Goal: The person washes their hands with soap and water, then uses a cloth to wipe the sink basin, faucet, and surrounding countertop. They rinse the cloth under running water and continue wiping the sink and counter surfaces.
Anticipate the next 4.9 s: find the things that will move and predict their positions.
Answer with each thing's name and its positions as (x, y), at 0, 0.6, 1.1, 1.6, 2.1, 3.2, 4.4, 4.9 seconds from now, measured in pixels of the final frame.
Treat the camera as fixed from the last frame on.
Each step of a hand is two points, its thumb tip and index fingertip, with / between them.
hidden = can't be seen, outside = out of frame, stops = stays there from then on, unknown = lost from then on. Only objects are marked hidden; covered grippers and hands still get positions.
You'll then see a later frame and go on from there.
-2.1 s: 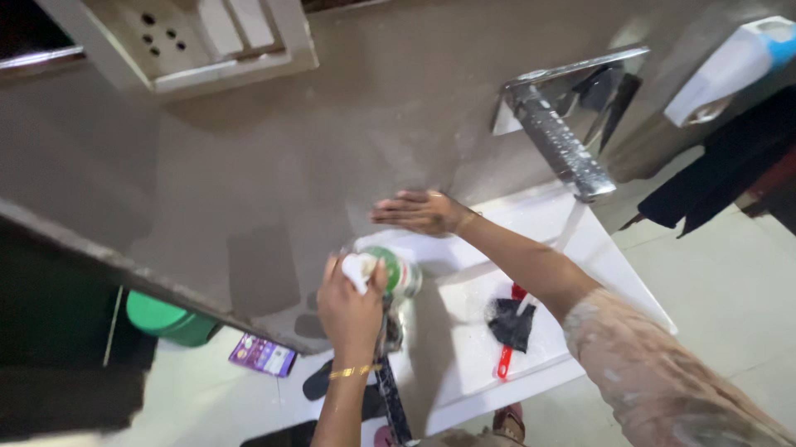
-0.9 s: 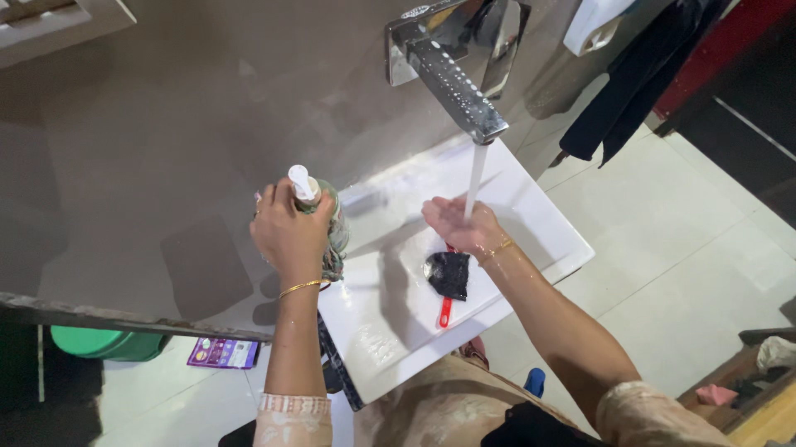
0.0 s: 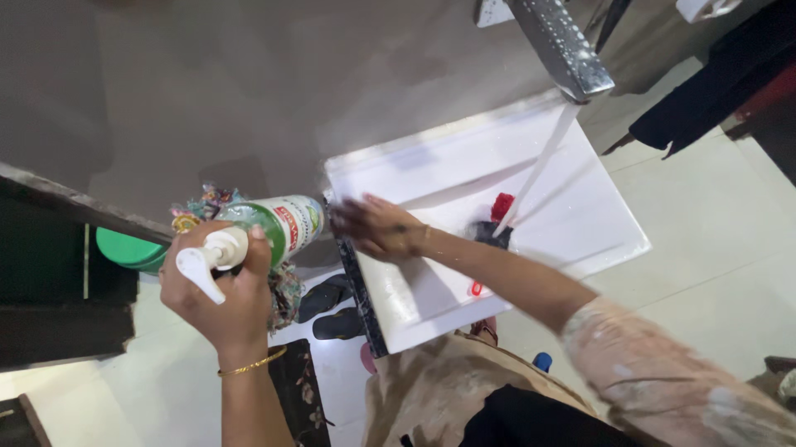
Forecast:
green soap pump bottle: (271, 230) (360, 189) (376, 181) (378, 187) (347, 214) (338, 261) (355, 194) (390, 161)
multicolored patterned cloth: (281, 293) (363, 251) (377, 235) (379, 244) (362, 268) (351, 321) (359, 255) (384, 219)
left hand: (257, 228)/(234, 236) (365, 179)/(340, 175) (380, 167)/(351, 162) (382, 179)/(360, 175) (342, 213)/(319, 213) (327, 263)/(306, 263) (354, 186)/(331, 182) (395, 139)/(371, 134)
right hand: (359, 241)/(338, 218) (512, 159)/(507, 165) (526, 120)/(506, 113) (416, 193)/(428, 154) (443, 197)/(447, 170) (519, 148)/(509, 143) (507, 194)/(493, 185) (566, 13)/outside

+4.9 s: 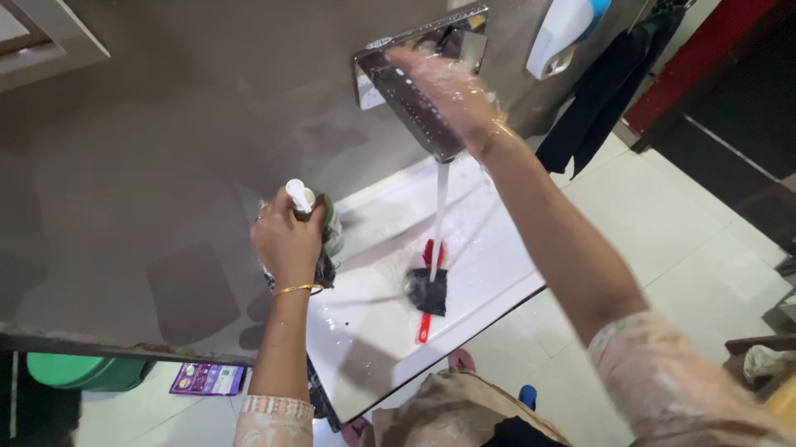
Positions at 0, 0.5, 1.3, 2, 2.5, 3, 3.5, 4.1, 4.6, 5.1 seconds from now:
green soap pump bottle: (323, 221) (322, 229) (316, 229) (320, 232) (315, 231) (305, 229) stops
multicolored patterned cloth: (323, 271) (319, 274) (317, 274) (318, 276) (313, 277) (304, 327) (275, 420) (307, 436) (282, 375) (286, 374)
red scrub brush: (430, 279) (430, 279) (430, 279) (430, 279) (430, 279) (430, 279) (430, 279) (424, 308) (405, 271) (394, 211)
black scouring pad: (428, 292) (428, 292) (428, 292) (428, 292) (428, 292) (428, 292) (428, 292) (413, 320) (398, 267) (377, 225)
left hand: (322, 201)/(301, 200) (316, 198)/(293, 204) (305, 195)/(282, 200) (311, 197)/(288, 204) (308, 199)/(278, 198) (280, 275)/(261, 268) (238, 396)/(232, 388) (290, 384)/(285, 372) (325, 373)/(324, 364) (326, 372)/(326, 364)
right hand: (427, 92)/(404, 75) (426, 224)/(415, 222) (389, 64)/(367, 61) (418, 225)/(414, 224) (389, 125)/(377, 75) (411, 239)/(410, 246) (310, 356)/(297, 325) (424, 319)/(403, 301) (406, 274)/(402, 262) (394, 219)/(365, 215)

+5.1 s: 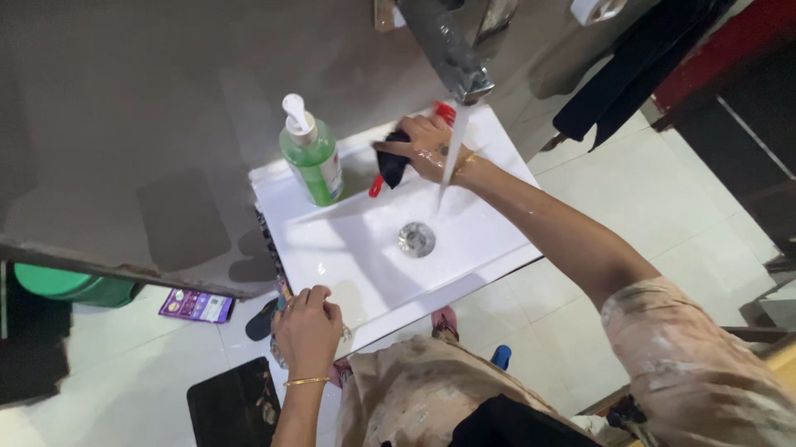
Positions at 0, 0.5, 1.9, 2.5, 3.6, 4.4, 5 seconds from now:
multicolored patterned cloth: (284, 300) (277, 302) (289, 291) (330, 290) (401, 294) (401, 269) (466, 234)
red scrub brush: (413, 147) (455, 182) stops
black scouring pad: (393, 159) (411, 218) stops
left hand: (324, 304)/(325, 296) (320, 304)/(322, 294) (334, 293)/(332, 282) (393, 261)/(392, 250) (449, 271)/(438, 252) (442, 269)/(437, 256) (427, 195)/(425, 198)
right hand: (412, 155)/(381, 147) (444, 180)/(435, 175) (481, 62)/(466, 46) (440, 179)/(439, 179) (453, 156)/(455, 162) outside (505, 101)/(501, 81)

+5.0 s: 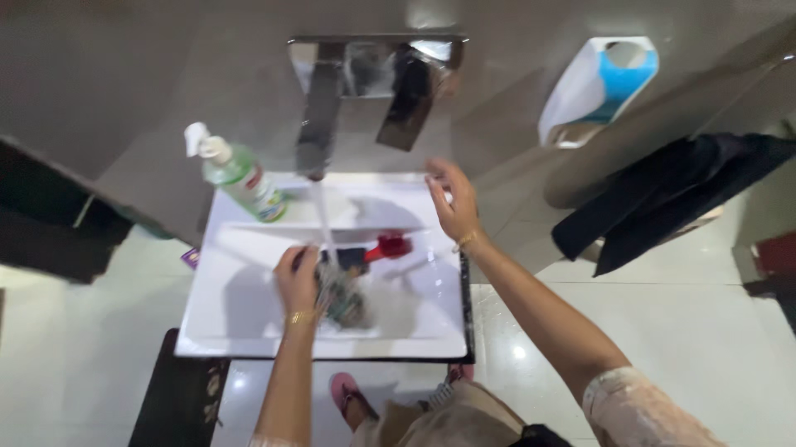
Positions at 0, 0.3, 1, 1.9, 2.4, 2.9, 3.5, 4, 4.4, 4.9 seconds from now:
multicolored patterned cloth: (340, 296) (371, 253) (348, 261) (336, 270) (348, 270) (355, 256) (394, 227) (306, 143) (297, 166) (400, 52)
left hand: (314, 246)/(315, 248) (341, 246)/(340, 225) (308, 232)/(333, 226) (329, 246)/(341, 240) (331, 231)/(345, 242) (342, 241)/(351, 243) (336, 218)/(327, 226) (317, 248)/(318, 239) (303, 263)/(308, 250) (342, 249)/(341, 229)
right hand: (433, 184)/(434, 164) (401, 154)/(399, 152) (298, 262)/(310, 224) (347, 256)/(339, 238) (386, 127)/(387, 125) (350, 262)/(344, 238) (455, 235)/(480, 228) (284, 119)/(272, 95) (312, 166)/(304, 158) (391, 109)/(386, 81)

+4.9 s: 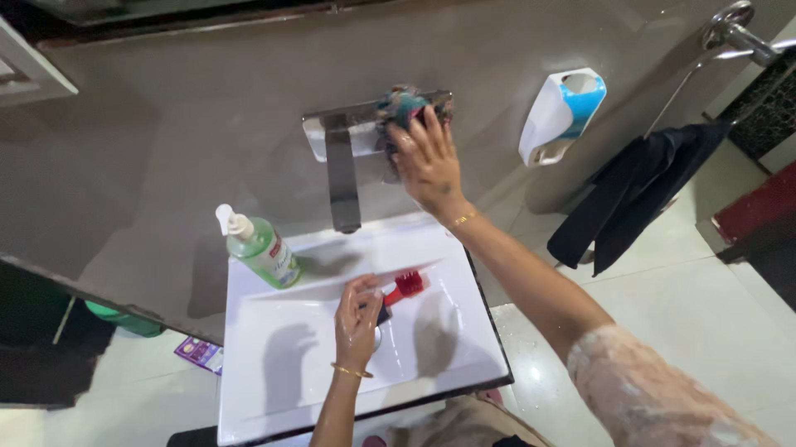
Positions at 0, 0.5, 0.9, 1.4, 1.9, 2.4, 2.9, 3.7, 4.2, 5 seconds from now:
multicolored patterned cloth: (405, 112) (430, 190) (492, 84) (588, 133) (540, 168) (554, 180) (547, 176) (596, 130) (524, 208) (473, 227)
left hand: (379, 294)/(372, 276) (371, 338)/(369, 334) (431, 335)/(427, 327) (494, 283)/(484, 267) (475, 281)/(480, 266) (476, 281)/(482, 270) (478, 282)/(481, 274) (480, 283)/(486, 272) (479, 283)/(484, 275) (478, 277)/(461, 246)
right hand: (403, 159)/(399, 137) (432, 205)/(417, 199) (463, 124)/(479, 95) (553, 159)/(579, 137) (532, 183)/(545, 178) (554, 193)/(563, 173) (543, 184)/(562, 170) (554, 141)/(589, 122) (522, 225)/(524, 209) (471, 230)/(471, 215)

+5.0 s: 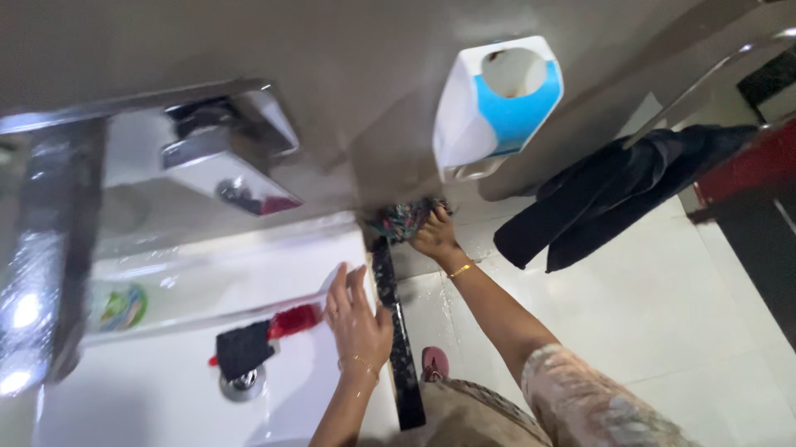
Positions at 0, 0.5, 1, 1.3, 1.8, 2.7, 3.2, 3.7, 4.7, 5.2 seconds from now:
multicolored patterned cloth: (405, 220) (496, 209) (385, 230) (392, 257) (431, 395) outside (185, 435) (209, 435) outside outside
left hand: (380, 310)/(359, 269) (384, 305)/(366, 263) (370, 295)/(359, 262) (367, 293)/(359, 265) outside/(217, 443) outside outside outside outside outside
right hand: (403, 224)/(405, 205) (478, 190)/(485, 185) (387, 270)/(378, 244) (393, 303)/(385, 284) (449, 413)/(440, 387) outside outside/(177, 445) (260, 435)/(233, 432) outside outside

